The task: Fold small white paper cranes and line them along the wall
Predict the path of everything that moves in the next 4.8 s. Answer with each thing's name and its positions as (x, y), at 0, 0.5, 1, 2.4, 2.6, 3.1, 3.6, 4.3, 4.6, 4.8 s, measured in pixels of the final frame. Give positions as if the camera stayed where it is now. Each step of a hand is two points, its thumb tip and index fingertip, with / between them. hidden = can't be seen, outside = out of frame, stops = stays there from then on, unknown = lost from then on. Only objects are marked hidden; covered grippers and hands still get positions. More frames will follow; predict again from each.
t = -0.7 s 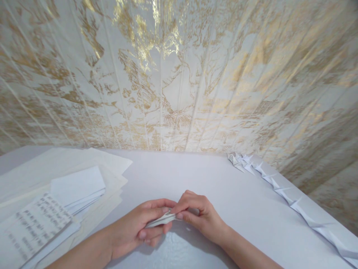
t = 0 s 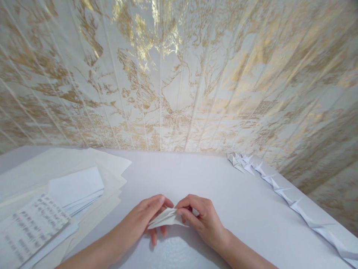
small white paper crane: (167, 217) (172, 214) (173, 218) (172, 216) (172, 215) (170, 212) (171, 218) (165, 210) (172, 213) (173, 215)
left hand: (169, 197)/(173, 213) (171, 210)/(170, 219) (171, 214)/(166, 215) (168, 209)/(162, 219) (167, 208)/(161, 220) (164, 204)/(158, 212) (166, 209)/(165, 211) (166, 199)/(164, 209) (173, 207)/(171, 216) (176, 211)/(175, 219)
right hand: (176, 208)/(174, 215) (176, 209)/(174, 211) (175, 211)/(174, 216) (175, 210)/(184, 216) (176, 208)/(184, 213) (185, 199)/(183, 201) (173, 207)/(176, 214) (176, 210)/(178, 203) (173, 209)/(177, 212) (172, 209)/(177, 211)

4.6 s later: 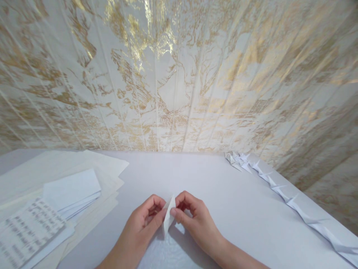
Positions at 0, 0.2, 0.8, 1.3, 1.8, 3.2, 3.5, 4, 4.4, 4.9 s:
small white paper crane: (169, 214) (170, 216) (169, 219) (173, 223) (169, 223) (166, 218) (166, 220) (165, 214) (161, 227) (161, 231)
left hand: (170, 208)/(168, 217) (173, 212)/(172, 219) (174, 215)/(168, 224) (174, 221)/(163, 231) (173, 214)/(162, 227) (167, 209)/(160, 223) (169, 209)/(158, 222) (171, 206)/(173, 214) (170, 215)/(172, 223) (170, 223)/(167, 229)
right hand: (170, 209)/(175, 213) (170, 210)/(175, 212) (172, 210)/(176, 206) (177, 202)/(181, 213) (171, 208)/(174, 217) (169, 213)/(174, 220) (172, 214)/(175, 220) (176, 204)/(174, 209) (173, 219)/(168, 219) (169, 228)/(168, 232)

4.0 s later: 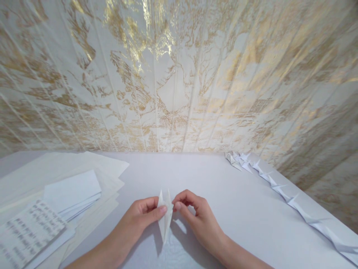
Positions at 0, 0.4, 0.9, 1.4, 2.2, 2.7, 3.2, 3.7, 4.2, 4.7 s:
small white paper crane: (165, 214) (161, 228) (161, 232) (163, 225) (166, 218) (170, 215) (172, 225) (172, 223) (173, 223) (174, 218)
left hand: (171, 207)/(173, 215) (170, 216)/(172, 223) (170, 224)/(167, 230) (171, 211)/(174, 220) (166, 213)/(159, 230) (170, 212)/(164, 227) (167, 211)/(163, 224) (168, 209)/(164, 221) (168, 209)/(163, 222) (167, 214)/(165, 222)
right hand: (176, 205)/(174, 210) (173, 220)/(169, 220) (169, 229)/(168, 233) (175, 216)/(170, 217) (171, 221)/(178, 229) (170, 212)/(177, 221) (170, 217)/(181, 226) (167, 213)/(178, 224) (169, 211)/(179, 224) (173, 209)/(181, 221)

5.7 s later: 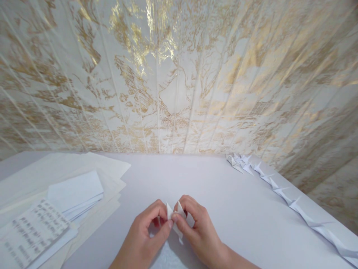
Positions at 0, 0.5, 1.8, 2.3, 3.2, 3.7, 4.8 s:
small white paper crane: (175, 221) (175, 224) (158, 201) (170, 215) (172, 216) (172, 213) (174, 216)
left hand: (172, 218)/(162, 231) (175, 217)/(164, 229) (160, 194)/(150, 210) (165, 202)/(157, 223) (174, 214)/(165, 226) (171, 209)/(165, 223) (170, 214)/(165, 213)
right hand: (174, 213)/(180, 224) (172, 209)/(180, 222) (166, 224)/(172, 231) (177, 225)/(171, 219) (171, 210)/(179, 214) (172, 209)/(180, 213) (168, 216)/(172, 213)

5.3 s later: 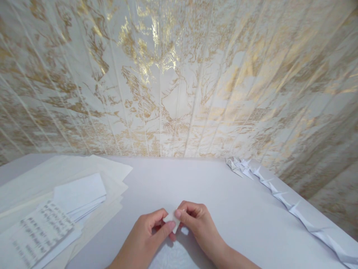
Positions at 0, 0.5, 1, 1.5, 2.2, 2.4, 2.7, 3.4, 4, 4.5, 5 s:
small white paper crane: (173, 220) (176, 219) (177, 216) (177, 214) (176, 216) (177, 217) (176, 221) (177, 217) (176, 217) (176, 219) (180, 217)
left hand: (176, 220)/(172, 236) (182, 229)/(181, 234) (178, 223)/(174, 236) (171, 214)/(169, 222) (171, 214)/(170, 225) (172, 214)/(170, 224) (174, 214)/(168, 226) (174, 214)/(170, 225) (175, 215)/(170, 225) stops
right hand: (174, 210)/(179, 225) (180, 203)/(184, 226) (175, 217)/(176, 221) (173, 217)/(173, 221) (174, 216)/(171, 221) (177, 214)/(171, 219) (176, 217)/(169, 223) (174, 217)/(169, 221) (171, 219)/(170, 221) (171, 218)/(170, 225) (173, 215)/(174, 225)

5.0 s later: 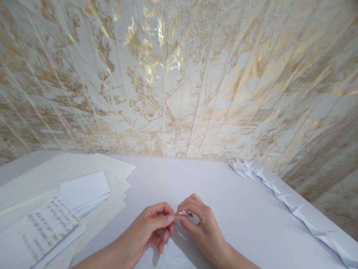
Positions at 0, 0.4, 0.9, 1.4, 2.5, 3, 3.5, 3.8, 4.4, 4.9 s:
small white paper crane: (182, 215) (184, 216) (184, 216) (183, 217) (179, 210) (177, 212) (173, 220) (172, 221) (170, 217) (257, 176)
left hand: (179, 216)/(174, 224) (178, 219)/(174, 228) (180, 217)/(174, 229) (178, 224)/(173, 227) (175, 209)/(169, 222) (171, 214)/(168, 221) (168, 219)/(170, 223) (170, 217)/(168, 223) (173, 236)/(173, 210) (167, 221)/(172, 202)
right hand: (175, 214)/(177, 223) (177, 215)/(178, 221) (178, 214)/(179, 221) (178, 213)/(180, 220) (183, 202)/(183, 204) (180, 204)/(181, 215) (178, 212)/(175, 218) (178, 214)/(177, 218) (178, 215)/(173, 219) (258, 177)/(253, 178)

